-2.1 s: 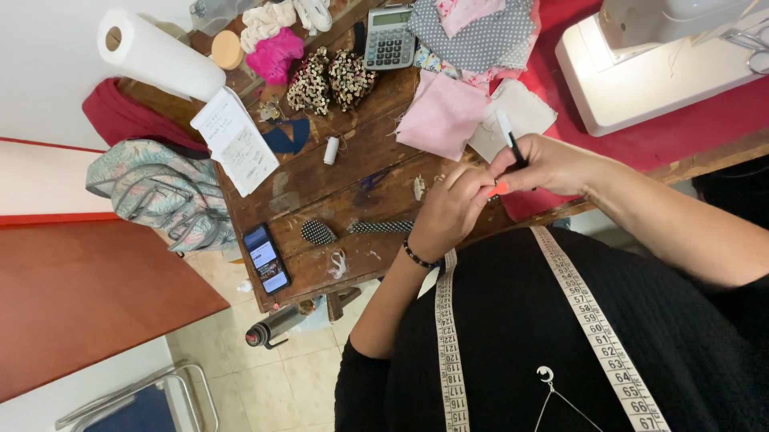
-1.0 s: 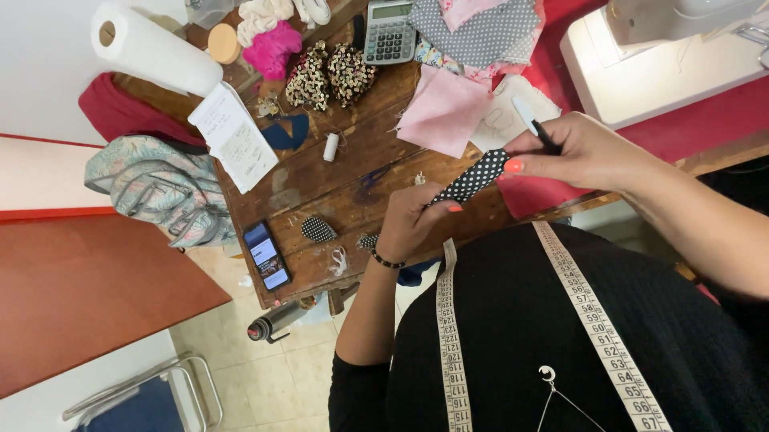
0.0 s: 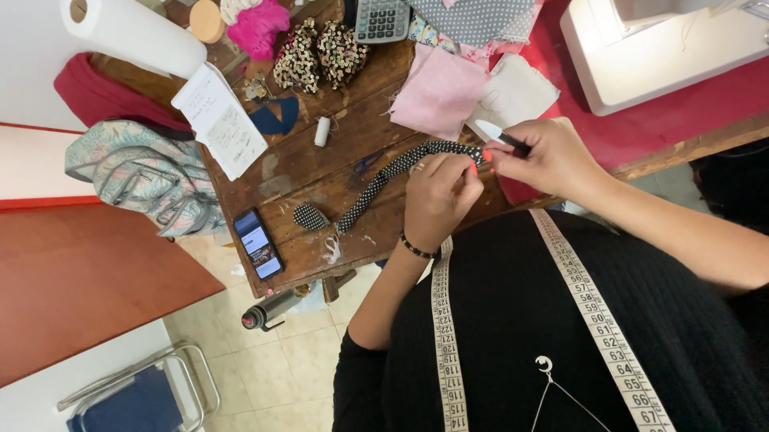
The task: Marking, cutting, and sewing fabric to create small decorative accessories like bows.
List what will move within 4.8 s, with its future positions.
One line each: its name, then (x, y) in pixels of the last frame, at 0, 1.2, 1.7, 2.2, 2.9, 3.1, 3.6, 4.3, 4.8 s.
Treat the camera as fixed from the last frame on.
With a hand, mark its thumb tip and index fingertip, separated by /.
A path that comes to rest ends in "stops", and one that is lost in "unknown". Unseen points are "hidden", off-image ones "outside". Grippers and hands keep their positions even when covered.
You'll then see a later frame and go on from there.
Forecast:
long black polka-dot fabric strip: (399, 164) (407, 160) (401, 167) (403, 167) (402, 171) (396, 173) (398, 170) (403, 168) (391, 187)
black pen with white cap: (509, 140) (517, 133) (508, 143) (527, 128) (502, 145) (489, 148) (480, 151) (494, 143) (499, 162)
left hand: (469, 168)/(471, 171) (477, 162)/(474, 157) (474, 165)/(470, 165) (464, 167)/(467, 171) (468, 170)/(464, 171) (471, 170)/(470, 173) (464, 175)/(457, 189) (463, 169)/(462, 174) (483, 177)/(482, 180)
right hand: (493, 157)/(502, 158) (501, 149)/(516, 163) (494, 161)/(509, 165) (507, 144)/(517, 146) (487, 164)/(492, 163) (485, 158)/(492, 151) (484, 166)/(491, 161) (488, 166)/(500, 163) (495, 177)/(495, 172)

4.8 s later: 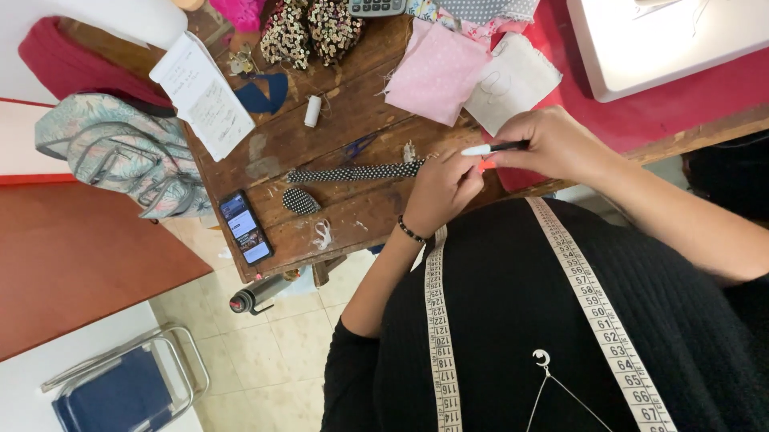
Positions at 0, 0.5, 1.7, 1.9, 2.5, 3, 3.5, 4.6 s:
long black polka-dot fabric strip: (384, 172) (464, 167) (455, 154) (453, 152) (375, 184) (380, 181) (380, 193) (369, 202)
black pen with white cap: (497, 148) (520, 123) (518, 112) (515, 114) (495, 133) (500, 135) (494, 142) (502, 137)
left hand: (480, 163)/(479, 166) (484, 181)/(464, 139) (449, 159)/(443, 136) (451, 157)/(445, 134) (469, 162)/(456, 148) (462, 160)/(462, 155) (459, 160)/(461, 163) (456, 153)/(454, 161)
right hand: (492, 164)/(493, 158) (505, 155)/(520, 147) (492, 160)/(479, 146) (485, 163)/(479, 144) (483, 157)/(494, 153) (475, 168)/(494, 162) (480, 156)/(488, 148) (488, 148)/(495, 140)

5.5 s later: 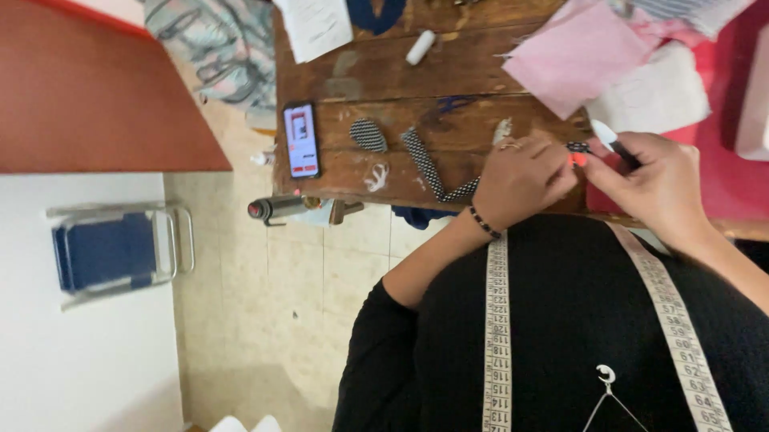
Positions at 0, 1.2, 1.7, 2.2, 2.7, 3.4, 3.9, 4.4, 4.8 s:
long black polka-dot fabric strip: (435, 186) (449, 164) (487, 191) (502, 212) (474, 168) (484, 145) (476, 135) (480, 136) (472, 135)
black pen with white cap: (616, 145) (576, 173) (579, 198) (582, 230) (567, 167) (517, 171) (532, 165) (522, 168) (534, 161)
left hand: (564, 162)/(553, 168) (494, 174)/(497, 171) (490, 216)/(507, 160) (460, 207)/(463, 190) (455, 162)/(468, 152) (479, 158)/(483, 155) (470, 154)/(478, 148) (480, 161)/(474, 158) (476, 161)/(475, 162)
right hand: (584, 155)/(612, 176) (552, 173)/(547, 158) unknown

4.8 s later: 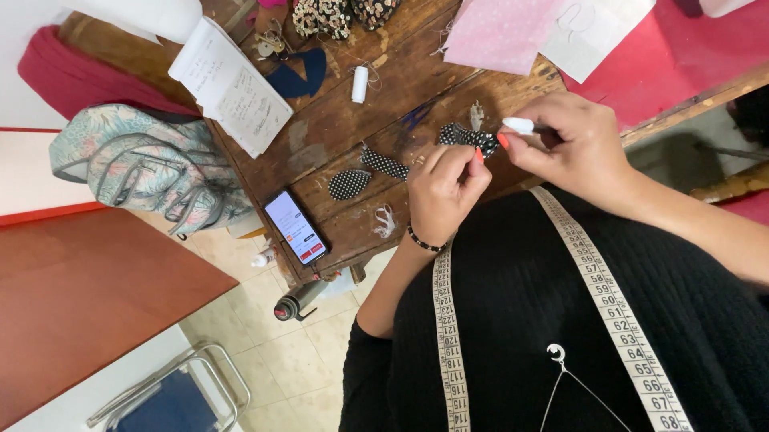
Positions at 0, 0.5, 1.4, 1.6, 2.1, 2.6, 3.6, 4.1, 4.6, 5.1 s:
long black polka-dot fabric strip: (457, 136) (399, 185) (488, 162) (492, 155) (487, 141) (477, 139) (456, 143) (469, 140) (452, 145) (459, 145)
black pen with white cap: (532, 127) (539, 133) (570, 105) (553, 116) (549, 111) (533, 123) (528, 116) (516, 127) (498, 136) (527, 121)
left hand: (474, 157)/(475, 159) (512, 182)/(508, 181) (477, 168)/(478, 164) (475, 153)/(475, 143) (483, 148)/(487, 153) (473, 150)/(480, 145) (488, 159)/(491, 160) (475, 155)/(475, 153) (477, 161)/(483, 149) (457, 159)/(452, 143)
right hand: (507, 133)/(511, 128) (520, 183)/(507, 179) (532, 153)/(518, 144) (521, 156)/(514, 152) (512, 132)/(518, 146) (513, 151)/(518, 154) (505, 154)/(511, 151) (510, 155)/(523, 158) (498, 159)/(514, 160) (497, 150)/(508, 151)

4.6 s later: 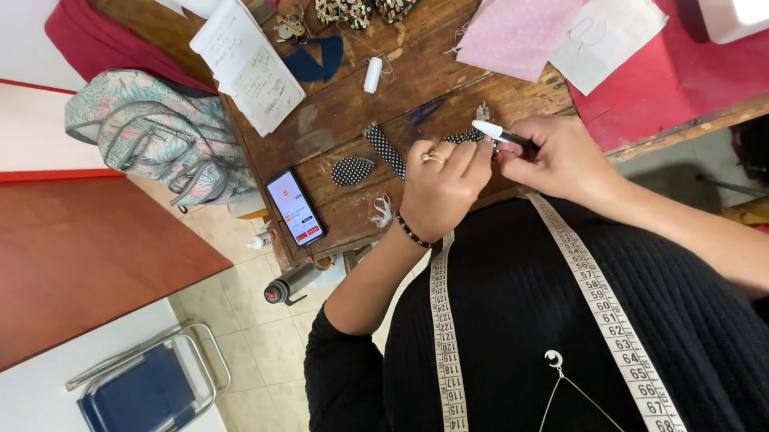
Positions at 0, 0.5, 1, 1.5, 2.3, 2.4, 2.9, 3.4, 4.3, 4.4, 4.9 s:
long black polka-dot fabric strip: (459, 138) (466, 137) (473, 137) (480, 136) (464, 171) (465, 165) (473, 154) (509, 152) (487, 129) (485, 130) (477, 134)
black pen with white cap: (505, 134) (534, 121) (522, 130) (511, 145) (539, 114) (538, 116) (620, 89) (623, 97) (538, 164) (533, 171) (539, 133)
left hand: (482, 154)/(488, 143) (462, 150)/(460, 134) (486, 151)/(490, 142) (476, 154)/(472, 150) (493, 162)/(498, 156) (492, 162)/(483, 134) (462, 167)/(448, 179) (487, 173)/(480, 177) (496, 157)/(486, 141) (496, 155)/(493, 144) (491, 155)/(494, 145)
right hand: (502, 156)/(517, 159) (502, 146)/(512, 149) (505, 152)/(520, 154) (513, 156)/(511, 147) (513, 165)/(504, 161) (511, 168)/(507, 164) (566, 130)/(558, 107) (551, 118)/(556, 120) (507, 159)/(510, 146) (504, 153)/(507, 152) (508, 154)/(515, 156)

